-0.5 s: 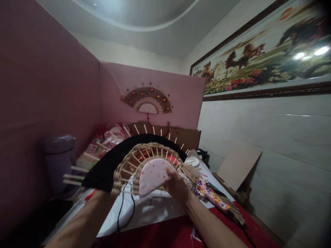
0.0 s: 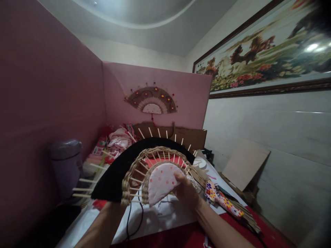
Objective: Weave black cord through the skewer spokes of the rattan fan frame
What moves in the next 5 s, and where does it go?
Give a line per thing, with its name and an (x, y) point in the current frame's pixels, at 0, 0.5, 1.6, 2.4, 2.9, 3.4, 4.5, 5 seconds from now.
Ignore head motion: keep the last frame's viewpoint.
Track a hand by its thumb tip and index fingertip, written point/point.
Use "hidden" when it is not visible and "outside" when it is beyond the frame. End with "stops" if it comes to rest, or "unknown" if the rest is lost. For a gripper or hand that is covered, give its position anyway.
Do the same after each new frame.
rattan fan frame with skewer spokes: (150, 164) (155, 156) (172, 153) (185, 151) (185, 150) (182, 151) stops
black cord: (141, 208) (140, 207) (144, 182) (149, 190) (150, 189) (148, 190) stops
left hand: (140, 164)/(154, 166) (150, 173)/(152, 164) (147, 167)/(145, 168) (154, 169)/(153, 169) (154, 171)/(152, 175) (152, 168)/(146, 178) (148, 166)/(145, 176) (148, 166)/(143, 175)
right hand: (176, 173)/(169, 169) (178, 169)/(174, 164) (189, 161)/(186, 157) (191, 162)/(193, 159) (190, 163)/(192, 160) (188, 165)/(189, 161) stops

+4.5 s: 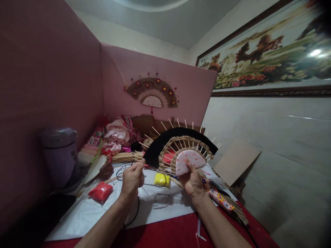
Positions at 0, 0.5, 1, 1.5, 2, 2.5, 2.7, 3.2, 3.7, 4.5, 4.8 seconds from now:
left hand: (147, 160)/(142, 169) (146, 160)/(141, 169) (143, 158)/(137, 167) (145, 160)/(137, 169) (147, 162)/(140, 169) (150, 162)/(142, 169) (149, 161)/(144, 168) (148, 162)/(146, 164) (148, 163)/(148, 165) (147, 165)/(147, 166) (148, 163)/(145, 168)

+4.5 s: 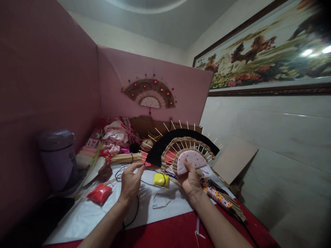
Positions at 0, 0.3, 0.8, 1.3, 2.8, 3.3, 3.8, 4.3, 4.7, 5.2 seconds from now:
rattan fan frame with skewer spokes: (183, 148) (183, 148) (180, 149) (180, 148) (183, 149) (182, 149) (182, 149) (180, 150) (176, 149) (177, 151)
black cord: (142, 181) (142, 181) (141, 183) (136, 184) (144, 184) (144, 184) (144, 184) (139, 186) (132, 185) (130, 183)
left hand: (146, 165)/(146, 166) (147, 164)/(144, 168) (145, 163)/(144, 162) (144, 161)/(142, 166) (148, 168)/(150, 167) (147, 166)/(149, 168) (146, 166)/(147, 166) (142, 164)/(143, 163) (140, 162)/(139, 164) (139, 158)/(137, 162)

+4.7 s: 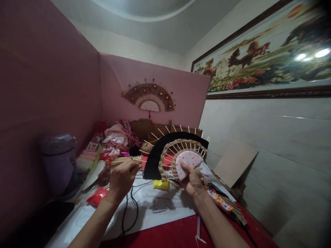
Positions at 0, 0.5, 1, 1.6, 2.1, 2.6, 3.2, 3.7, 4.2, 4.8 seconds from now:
black cord: (132, 189) (130, 186) (132, 189) (132, 190) (137, 188) (143, 185) (144, 185) (144, 185) (142, 186) (139, 187)
left hand: (140, 166)/(139, 168) (139, 161)/(137, 166) (145, 167)/(143, 170) (146, 168)/(145, 169) (149, 173)/(148, 171) (151, 169)/(152, 170) (148, 167)/(146, 177) (150, 168)/(150, 169) (149, 167)/(147, 168) (146, 165)/(144, 168)

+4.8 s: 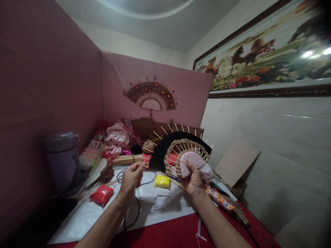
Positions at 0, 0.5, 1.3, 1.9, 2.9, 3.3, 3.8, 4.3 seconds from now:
black cord: (141, 185) (139, 185) (136, 187) (134, 188) (137, 187) (139, 185) (143, 183) (150, 179)
left hand: (147, 163)/(145, 166) (147, 163)/(146, 165) (145, 162)/(144, 164) (144, 161)/(144, 160) (140, 161)/(140, 160) (139, 162)/(139, 160) (146, 167)/(147, 168) (154, 172)/(155, 175)

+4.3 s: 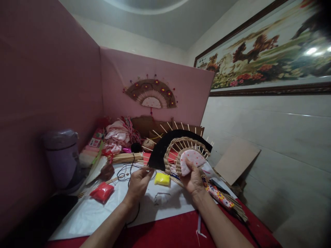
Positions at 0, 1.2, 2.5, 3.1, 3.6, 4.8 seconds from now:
rattan fan frame with skewer spokes: (179, 149) (183, 149) (176, 154) (174, 155) (173, 157) (170, 160)
black cord: (151, 177) (153, 175) (134, 185) (136, 181) (133, 184) (131, 186)
left hand: (154, 170)/(155, 173) (150, 173)/(151, 161) (142, 162)/(143, 160) (142, 164)/(142, 165) (145, 171)/(144, 177) (140, 161)/(141, 161)
right hand: (184, 160)/(186, 158) (186, 160)/(188, 157) (182, 161)/(184, 158) (182, 162)/(182, 159) (183, 163)/(181, 160) (181, 165)/(180, 161)

